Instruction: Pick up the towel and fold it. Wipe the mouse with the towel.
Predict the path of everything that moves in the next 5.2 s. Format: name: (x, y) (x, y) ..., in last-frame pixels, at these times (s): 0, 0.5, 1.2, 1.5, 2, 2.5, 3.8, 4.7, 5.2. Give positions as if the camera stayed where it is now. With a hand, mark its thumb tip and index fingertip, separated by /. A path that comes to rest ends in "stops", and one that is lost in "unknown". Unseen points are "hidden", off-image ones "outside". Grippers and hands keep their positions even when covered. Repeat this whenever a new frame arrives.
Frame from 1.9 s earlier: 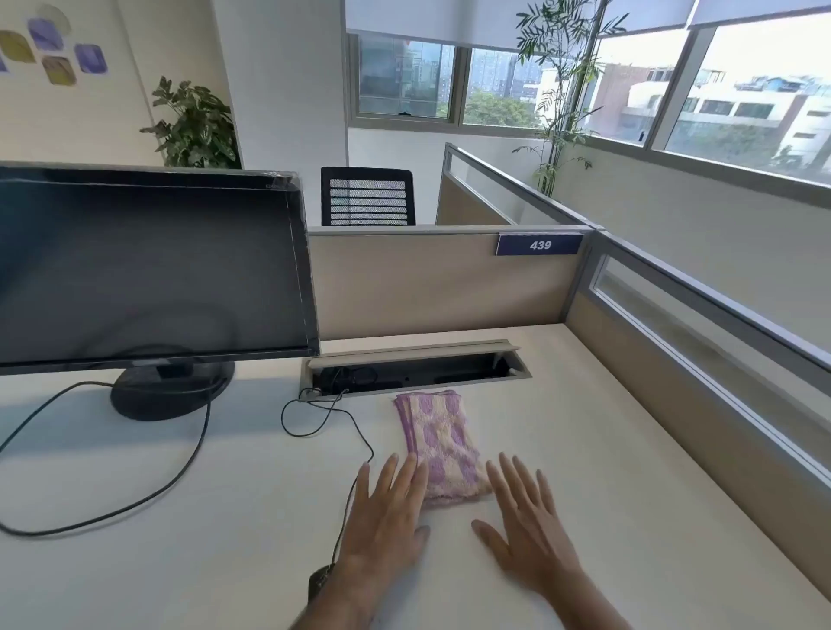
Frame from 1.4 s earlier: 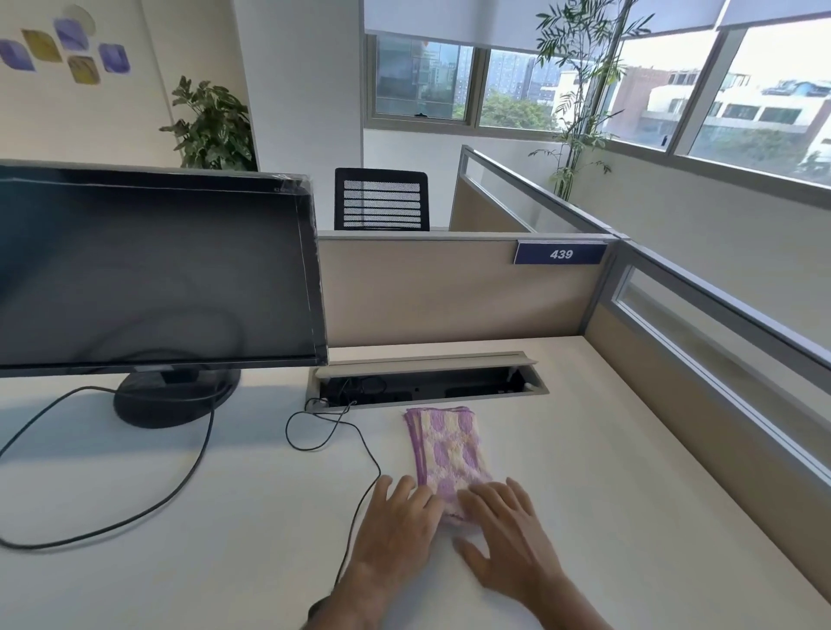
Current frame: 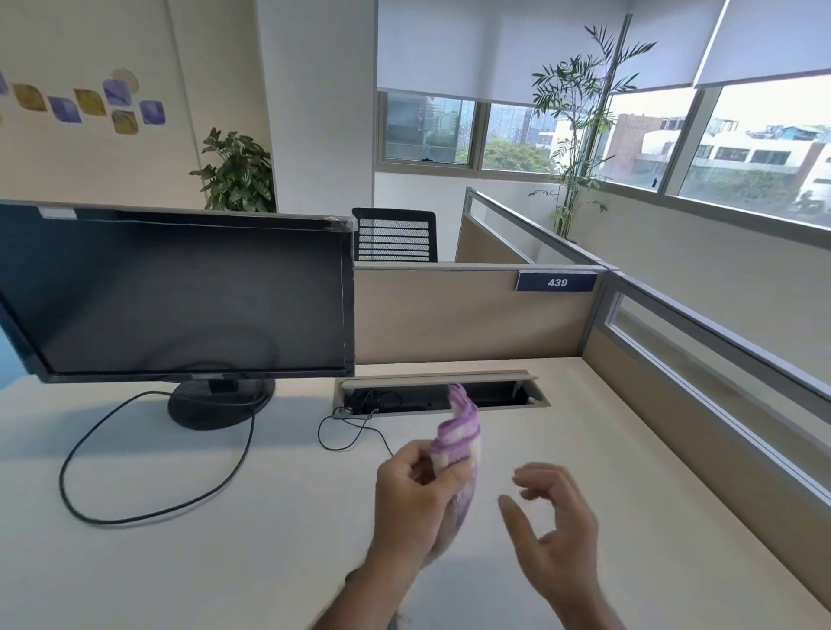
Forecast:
purple and cream patterned towel: (457, 470) (478, 544) (532, 608) (537, 594) (506, 604) (496, 606) outside outside outside
left hand: (474, 468)/(461, 460) (475, 476)/(469, 495) (394, 515)/(413, 512) outside/(340, 554) outside/(351, 559) stops
right hand: (504, 499)/(514, 486) (488, 479)/(484, 463) (470, 523)/(496, 530) (432, 557)/(446, 573) (411, 570)/(414, 582) (401, 566)/(414, 596) (403, 612)/outside outside (400, 599)/(404, 621)

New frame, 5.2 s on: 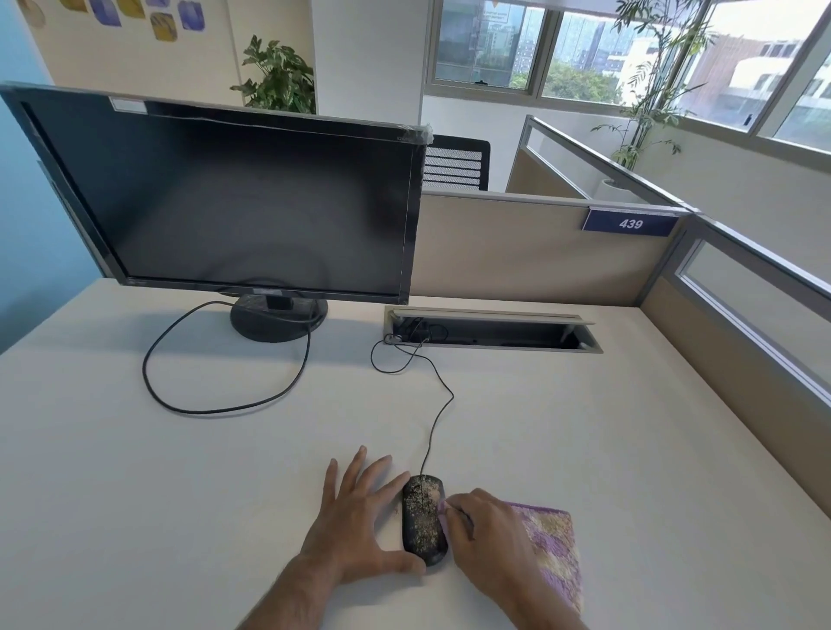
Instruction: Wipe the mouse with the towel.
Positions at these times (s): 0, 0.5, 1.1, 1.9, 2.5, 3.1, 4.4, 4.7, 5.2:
purple and cream patterned towel: (545, 546) (547, 527) (535, 504) (543, 520) (549, 542) (538, 553) (543, 519) (535, 504) (531, 498)
right hand: (453, 506)/(457, 524) (449, 484)/(458, 507) (442, 466)/(445, 482) (450, 483)/(458, 505) (454, 511)/(451, 522) (446, 557)/(443, 558) (443, 478)/(445, 495) (443, 470)/(445, 487) (439, 465)/(439, 479)

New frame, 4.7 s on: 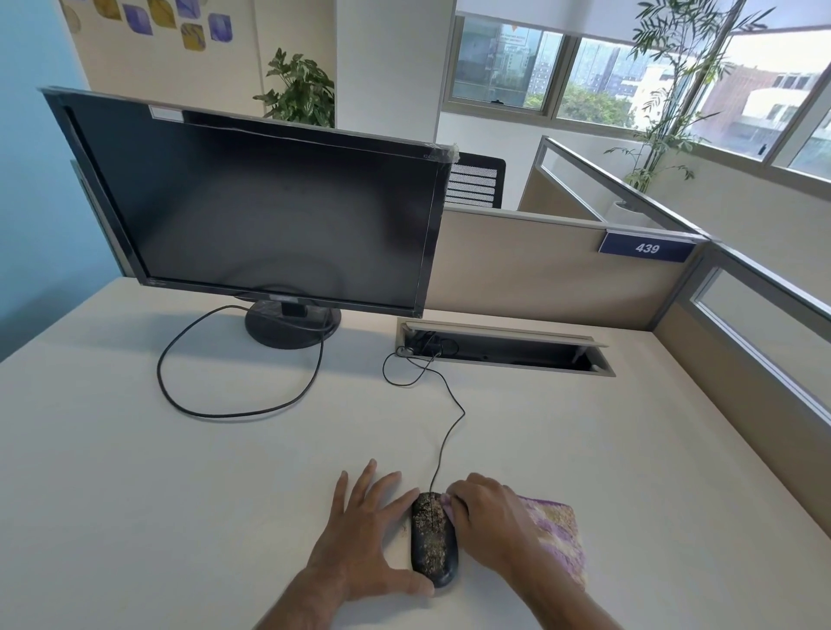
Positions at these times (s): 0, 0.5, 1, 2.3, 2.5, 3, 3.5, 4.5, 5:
purple and cream patterned towel: (548, 530) (543, 523) (557, 551) (567, 580) (564, 579) (555, 568) (551, 550) (547, 531) (546, 527)
right hand: (454, 489)/(455, 506) (450, 483)/(449, 498) (453, 504)/(449, 515) (474, 557)/(469, 550) (469, 569)/(457, 560) (469, 540)/(452, 541) (456, 522)/(449, 525) (455, 522)/(445, 510) (453, 519)/(442, 502)

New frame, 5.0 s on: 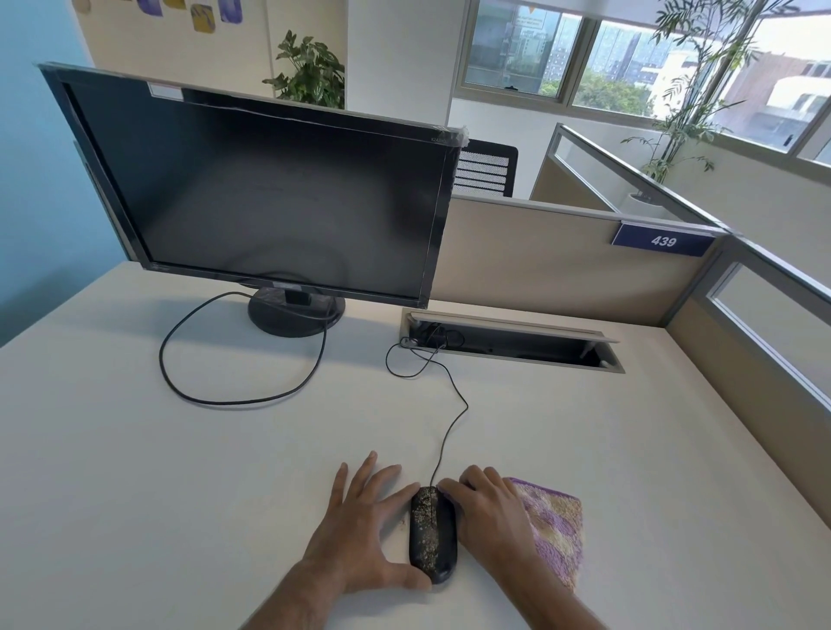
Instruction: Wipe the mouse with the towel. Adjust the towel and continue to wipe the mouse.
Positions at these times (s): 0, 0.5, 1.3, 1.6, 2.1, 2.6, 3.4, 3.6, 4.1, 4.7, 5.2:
purple and cream patterned towel: (548, 526) (545, 522) (553, 556) (548, 560) (529, 524) (549, 550) (527, 536) (516, 535) (470, 560) (266, 511) (305, 556)
left hand: (431, 587)/(417, 478) (429, 590)/(417, 479) (432, 593)/(417, 478) (434, 595)/(419, 478) (435, 563)/(411, 463) (573, 499)/(549, 419) (530, 479)/(520, 475) (514, 456)/(472, 488) (475, 461)/(484, 443) (397, 510)/(383, 517) (416, 555)/(401, 570)
right hand: (453, 514)/(442, 497) (459, 515)/(446, 500) (472, 556)/(450, 547) (463, 582)/(443, 580) (535, 508)/(523, 507) (595, 466)/(579, 458) (523, 483)/(523, 467) (511, 462)/(526, 464) (497, 526)/(468, 463) (460, 563)/(459, 517) (440, 600)/(448, 538)

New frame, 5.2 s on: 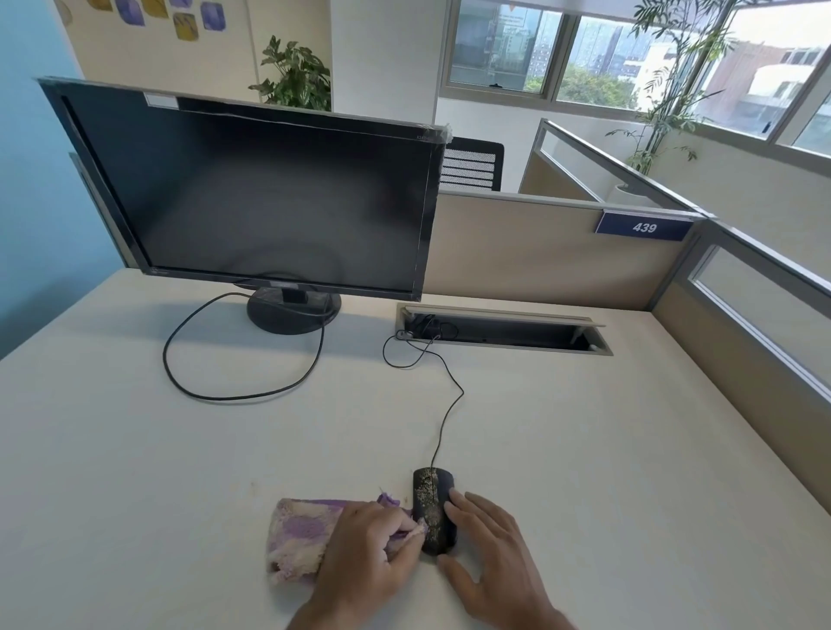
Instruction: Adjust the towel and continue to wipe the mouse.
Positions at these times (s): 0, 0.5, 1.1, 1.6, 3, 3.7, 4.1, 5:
purple and cream patterned towel: (314, 533) (308, 537) (308, 520) (312, 510) (314, 549) (313, 554) (304, 564) (316, 522)
left hand: (419, 527)/(405, 541) (415, 516)/(407, 526) (417, 490)/(390, 507) (418, 475)/(395, 489) (420, 511)/(399, 522) (425, 532)/(415, 543) (420, 524)/(411, 538) (428, 469)/(419, 477)

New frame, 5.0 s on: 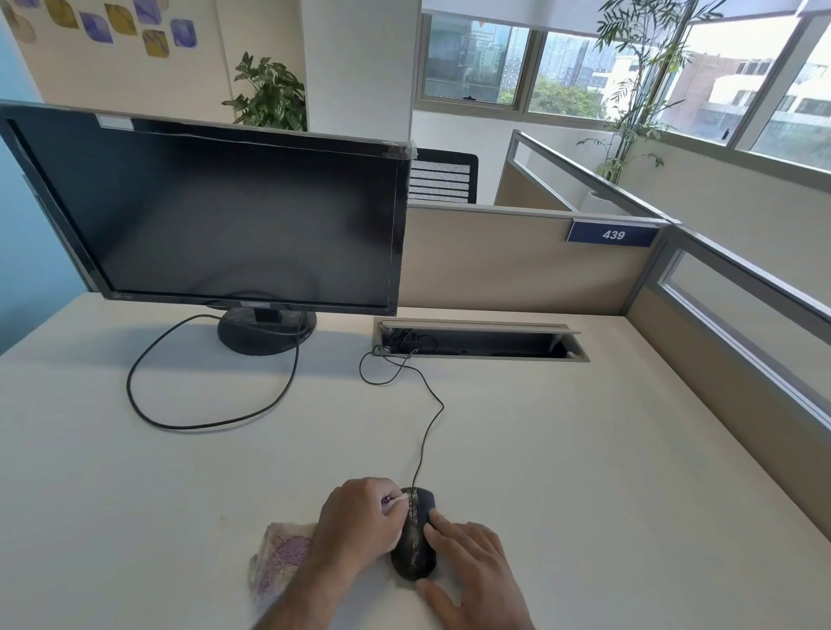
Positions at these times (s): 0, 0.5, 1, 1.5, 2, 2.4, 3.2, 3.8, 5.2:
purple and cream patterned towel: (288, 556) (292, 536) (292, 532) (287, 552) (278, 569) (272, 594) (269, 578) (274, 546) (292, 500)
left hand: (405, 492)/(396, 499) (402, 480)/(398, 487) (402, 485)/(399, 498) (404, 499)/(400, 507) (405, 522)/(399, 526) (395, 544)/(384, 555) (397, 559)/(402, 557) (402, 535)/(401, 535) (403, 503)/(405, 502)

